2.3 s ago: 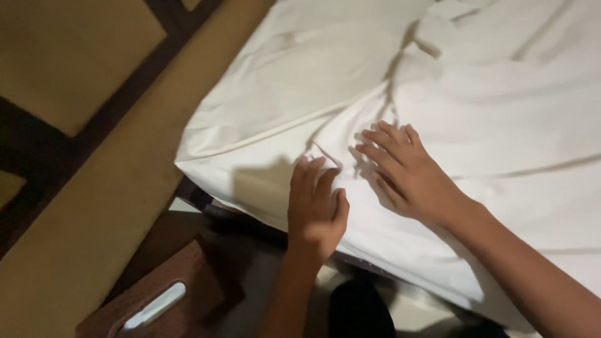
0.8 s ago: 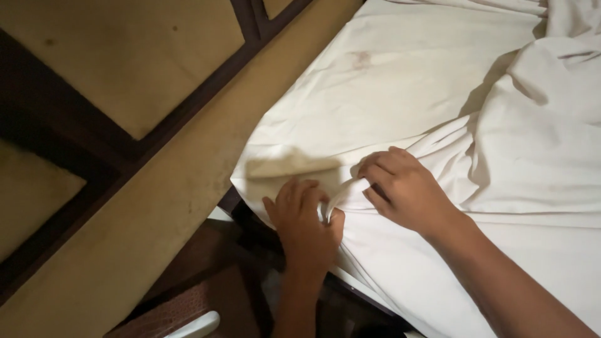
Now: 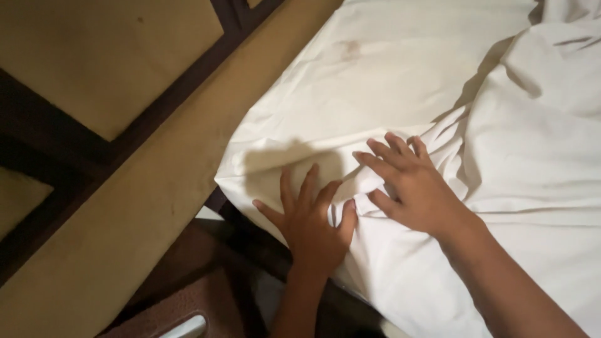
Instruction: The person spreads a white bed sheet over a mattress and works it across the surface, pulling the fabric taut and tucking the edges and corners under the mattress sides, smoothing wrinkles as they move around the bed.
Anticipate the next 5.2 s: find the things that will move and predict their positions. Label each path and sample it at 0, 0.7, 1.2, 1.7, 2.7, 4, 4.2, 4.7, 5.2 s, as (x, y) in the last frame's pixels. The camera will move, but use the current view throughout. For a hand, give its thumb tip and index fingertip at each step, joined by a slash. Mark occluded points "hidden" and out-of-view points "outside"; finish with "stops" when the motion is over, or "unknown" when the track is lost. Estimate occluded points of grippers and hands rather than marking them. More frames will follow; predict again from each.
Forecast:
white bed sheet: (526, 169) (512, 170) (520, 164) (502, 162) (430, 202) (430, 192) (441, 192) (451, 202) (423, 204)
left hand: (350, 206)/(338, 187) (356, 207)/(347, 194) (353, 212)/(348, 198) (369, 232)/(367, 227) (256, 222)/(248, 224) (297, 250)/(275, 231) (304, 254)/(289, 247) (307, 276)/(285, 249) (248, 254)/(234, 250)
right hand: (373, 194)/(359, 153) (386, 193)/(372, 157) (401, 200)/(394, 180) (396, 190)/(378, 167) (271, 197)/(270, 196) (338, 226)/(329, 215) (332, 236)/(334, 217) (317, 233)/(312, 219) (294, 220)/(284, 192)

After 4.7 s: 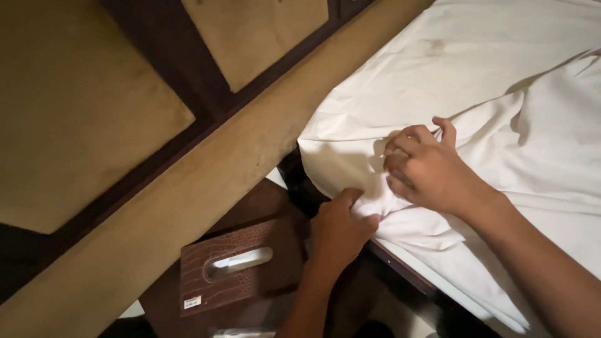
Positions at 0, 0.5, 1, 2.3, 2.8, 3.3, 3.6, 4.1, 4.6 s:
white bed sheet: (531, 169) (504, 163) (475, 147) (443, 133) (424, 133) (444, 125) (509, 130) stops
left hand: (377, 217)/(361, 193) (335, 185)/(324, 179) (322, 196)/(308, 193) (312, 163)/(300, 145) (292, 161)/(282, 135) (309, 163)/(299, 130) (395, 188)/(400, 155) (547, 288)/(544, 233) (554, 294)/(553, 243)
right hand: (393, 183)/(391, 172) (375, 169)/(371, 145) (356, 141)/(343, 129) (336, 145)/(337, 137) (298, 125)/(298, 115) (338, 131)/(332, 113) (426, 171)/(425, 149) (592, 307)/outside (576, 307)/outside

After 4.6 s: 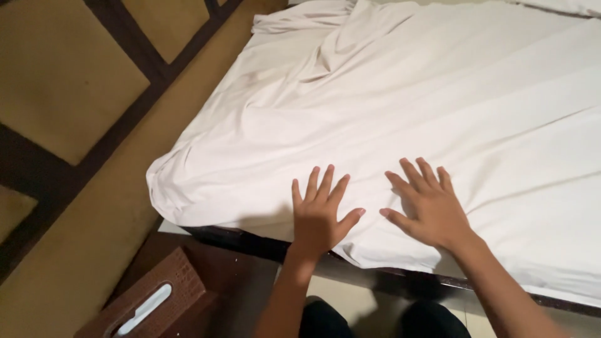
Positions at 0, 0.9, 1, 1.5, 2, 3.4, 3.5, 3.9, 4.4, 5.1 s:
white bed sheet: (413, 122) (430, 126) (435, 132) (459, 140) (461, 142) (393, 145) (387, 143) (353, 140) (306, 140) (271, 138)
left hand: (362, 211)/(345, 178) (359, 240)/(354, 239) (363, 246)/(357, 241) (436, 254)/(433, 235) (437, 253)/(434, 250) (305, 223)/(304, 209) (296, 224)/(295, 208) (267, 217)/(265, 202) (242, 216)/(235, 212) (218, 200)/(211, 201)
right hand: (381, 212)/(390, 173) (418, 263)/(425, 256) (423, 266)/(432, 257) (492, 253)/(496, 242) (525, 288)/(526, 278) (348, 234)/(345, 211) (334, 233)/(332, 209) (297, 224)/(294, 195) (287, 221)/(289, 217) (258, 206)/(263, 202)

